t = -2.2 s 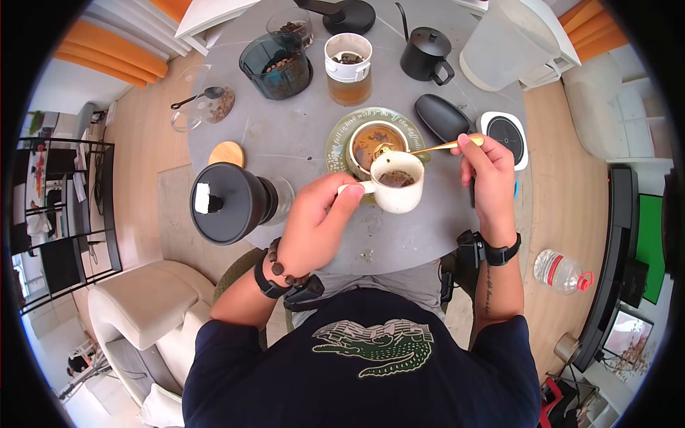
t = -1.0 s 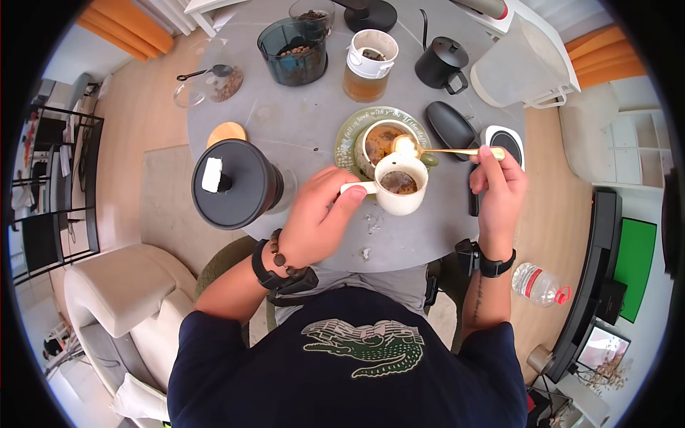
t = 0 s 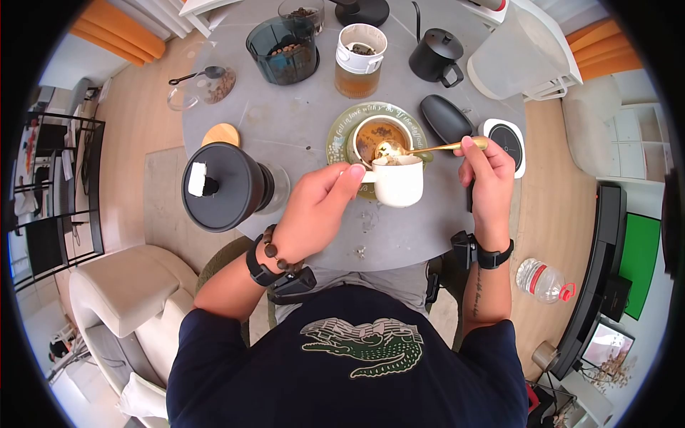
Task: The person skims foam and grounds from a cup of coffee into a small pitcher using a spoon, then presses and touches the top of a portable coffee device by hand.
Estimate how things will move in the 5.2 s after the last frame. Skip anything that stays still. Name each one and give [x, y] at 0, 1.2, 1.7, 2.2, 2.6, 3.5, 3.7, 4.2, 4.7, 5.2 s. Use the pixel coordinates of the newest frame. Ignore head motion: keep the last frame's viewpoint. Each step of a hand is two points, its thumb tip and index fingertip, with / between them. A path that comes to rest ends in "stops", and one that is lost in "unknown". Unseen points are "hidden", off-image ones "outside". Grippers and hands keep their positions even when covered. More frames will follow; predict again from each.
small white ceramic pitcher: [397, 181] [393, 199] [391, 190] [389, 176] [393, 180] [395, 184] [397, 196] [394, 200] [389, 185] [392, 183]
long gold spoon: [430, 150] [426, 134] [428, 131] [427, 144] [428, 149] [431, 145] [433, 136] [424, 139] [427, 153] [429, 154]
left hand: [356, 169]/[349, 197] [357, 216]/[343, 207] [355, 211]/[343, 202] [347, 174]/[346, 189] [350, 169]/[349, 196] [354, 185]/[350, 198] [358, 208]/[349, 206] [358, 219]/[345, 211] [346, 188]/[344, 203] [346, 170]/[345, 201]
right hand: [465, 138]/[456, 152] [462, 135]/[453, 142] [460, 146]/[457, 146] [466, 135]/[453, 148] [465, 139]/[455, 152] [468, 134]/[456, 148] [470, 128]/[459, 142] [453, 152]/[453, 151] [466, 145]/[454, 157] [468, 145]/[457, 158]

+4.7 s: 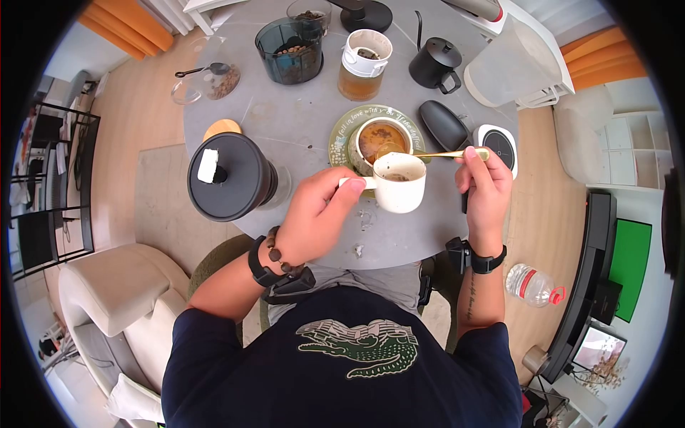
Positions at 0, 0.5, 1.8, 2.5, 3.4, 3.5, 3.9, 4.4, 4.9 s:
small white ceramic pitcher: [398, 183] [401, 181] [405, 206] [399, 188] [403, 175] [402, 173] [403, 173] [404, 172] [392, 184]
long gold spoon: [431, 155] [433, 156] [439, 141] [434, 153] [441, 159] [441, 158] [442, 158] [442, 147] [439, 149]
left hand: [358, 184]/[353, 199] [358, 167]/[354, 198] [369, 221]/[357, 210] [362, 197]/[355, 201] [356, 151]/[355, 193] [355, 150]/[354, 193] [357, 150]/[353, 194] [362, 169]/[359, 193] [361, 206]/[348, 198]
right hand: [469, 148]/[457, 160] [470, 148]/[459, 161] [477, 142]/[464, 151] [475, 151]/[464, 159] [472, 152]/[460, 163] [472, 152]/[461, 163] [473, 151]/[461, 163] [476, 143]/[463, 154] [466, 163]/[466, 162]

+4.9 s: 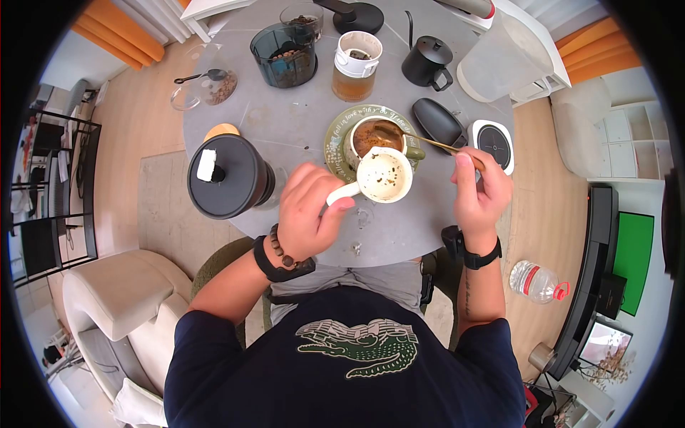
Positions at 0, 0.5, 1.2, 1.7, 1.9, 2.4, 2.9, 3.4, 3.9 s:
small white ceramic pitcher: [383, 177] [380, 188] [383, 213] [381, 215] [381, 215] [380, 214] [376, 198] stops
long gold spoon: [428, 141] [422, 142] [428, 149] [426, 144] [423, 140] [423, 138] [415, 136] [416, 134] [427, 157]
left hand: [353, 199]/[341, 192] [350, 210]/[342, 205] [356, 227]/[349, 223] [355, 228]/[348, 223] [355, 230]/[348, 224] [351, 225]/[346, 222] [346, 205]/[341, 208] [342, 196]/[337, 204] [344, 196]/[336, 204]
right hand: [456, 154]/[455, 153] [450, 158]/[452, 155] [451, 158]/[452, 156] [445, 155]/[446, 153] [446, 147]/[445, 149] [448, 140]/[444, 145] [445, 127]/[437, 142] [449, 124]/[439, 140] [462, 148]/[452, 163]

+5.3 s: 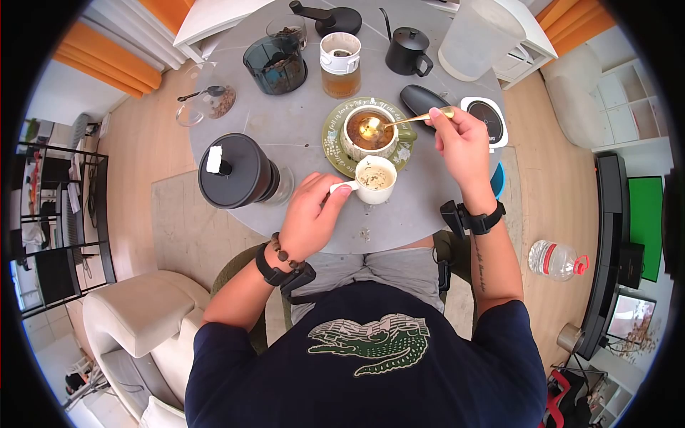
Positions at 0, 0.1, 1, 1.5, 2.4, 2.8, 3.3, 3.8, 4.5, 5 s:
small white ceramic pitcher: [374, 180] [373, 180] [372, 178] [376, 188] [381, 222] [379, 218] [378, 220] [383, 233] [386, 228] [376, 215]
long gold spoon: [405, 121] [404, 121] [415, 133] [412, 189] [413, 234] [406, 238] [411, 234] [415, 234] [416, 233] [409, 226]
left hand: [344, 188]/[342, 193] [344, 188]/[342, 193] [342, 185]/[340, 192] [346, 204]/[340, 200] [348, 232]/[344, 235] [347, 230]/[342, 230] [343, 221]/[342, 234] [350, 230]/[347, 245] [353, 239]/[347, 238] [347, 233]/[341, 224]
right hand: [432, 110]/[427, 125] [432, 109]/[427, 124] [448, 119]/[440, 137] [437, 202]/[442, 197] [434, 253]/[440, 244] [426, 256]/[433, 246] [431, 255]/[438, 245] [437, 254]/[446, 247] [442, 255]/[448, 245] [442, 250]/[442, 238]

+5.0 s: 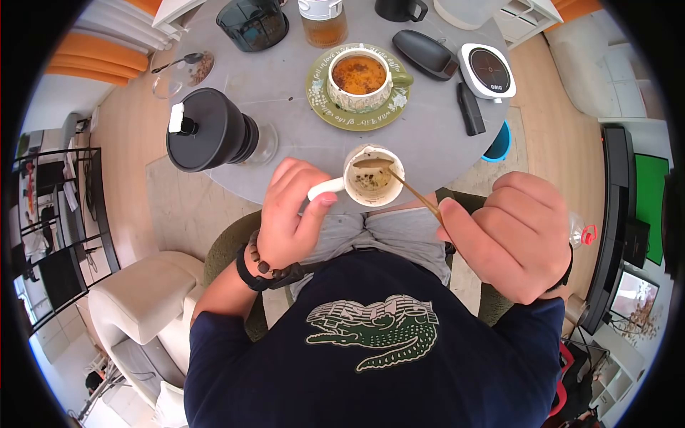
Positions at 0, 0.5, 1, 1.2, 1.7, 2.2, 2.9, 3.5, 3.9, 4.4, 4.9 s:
small white ceramic pitcher: [372, 177] [373, 176] [374, 172] [378, 172] [377, 126] [379, 78] [366, 69] [372, 80] [413, 119] [536, 289] [555, 296]
long gold spoon: [411, 189] [409, 191] [414, 172] [425, 167] [485, 93] [502, 96] [497, 99] [509, 93] [512, 108] [567, 95] [575, 94]
left hand: [338, 199]/[331, 188] [337, 198]/[329, 187] [340, 191]/[334, 189] [340, 185]/[338, 190] [330, 127]/[336, 156] [326, 74]/[334, 110] [321, 81]/[322, 106] [337, 108]/[333, 115] [371, 142]/[362, 136] [486, 357]/[450, 295] [505, 319]/[467, 304]
right hand: [453, 219]/[454, 205] [450, 217]/[448, 206] [444, 202]/[456, 184] [462, 195]/[469, 174] [529, 129]/[536, 120] [542, 127]/[543, 119] [535, 127]/[537, 120] [551, 128]/[546, 119] [557, 142]/[553, 131] [603, 137]/[594, 124] [608, 137]/[601, 121]

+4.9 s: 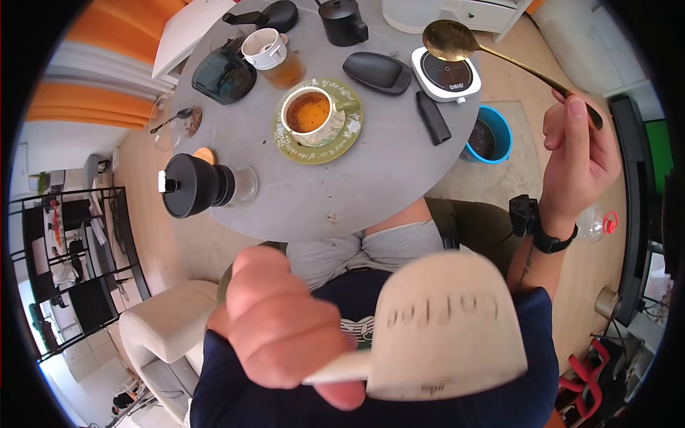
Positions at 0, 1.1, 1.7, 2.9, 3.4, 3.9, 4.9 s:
small white ceramic pitcher: [444, 330] [406, 127] [409, 118] [406, 123] stops
long gold spoon: [514, 63] [524, 66] [508, 71] [384, 128] [307, 105] [291, 112] [309, 93]
left hand: [383, 347]/[337, 325] [396, 142]/[380, 145] [403, 149]/[376, 149] [241, 215]/[254, 203] [245, 193]/[263, 176] [252, 189]/[269, 178] [254, 192]/[267, 189]
right hand: [570, 101]/[559, 85] [570, 98]/[559, 85] [557, 97]/[544, 87] [430, 129]/[429, 123] [330, 108]/[337, 100] [310, 112]/[315, 107] [331, 85]/[336, 84]

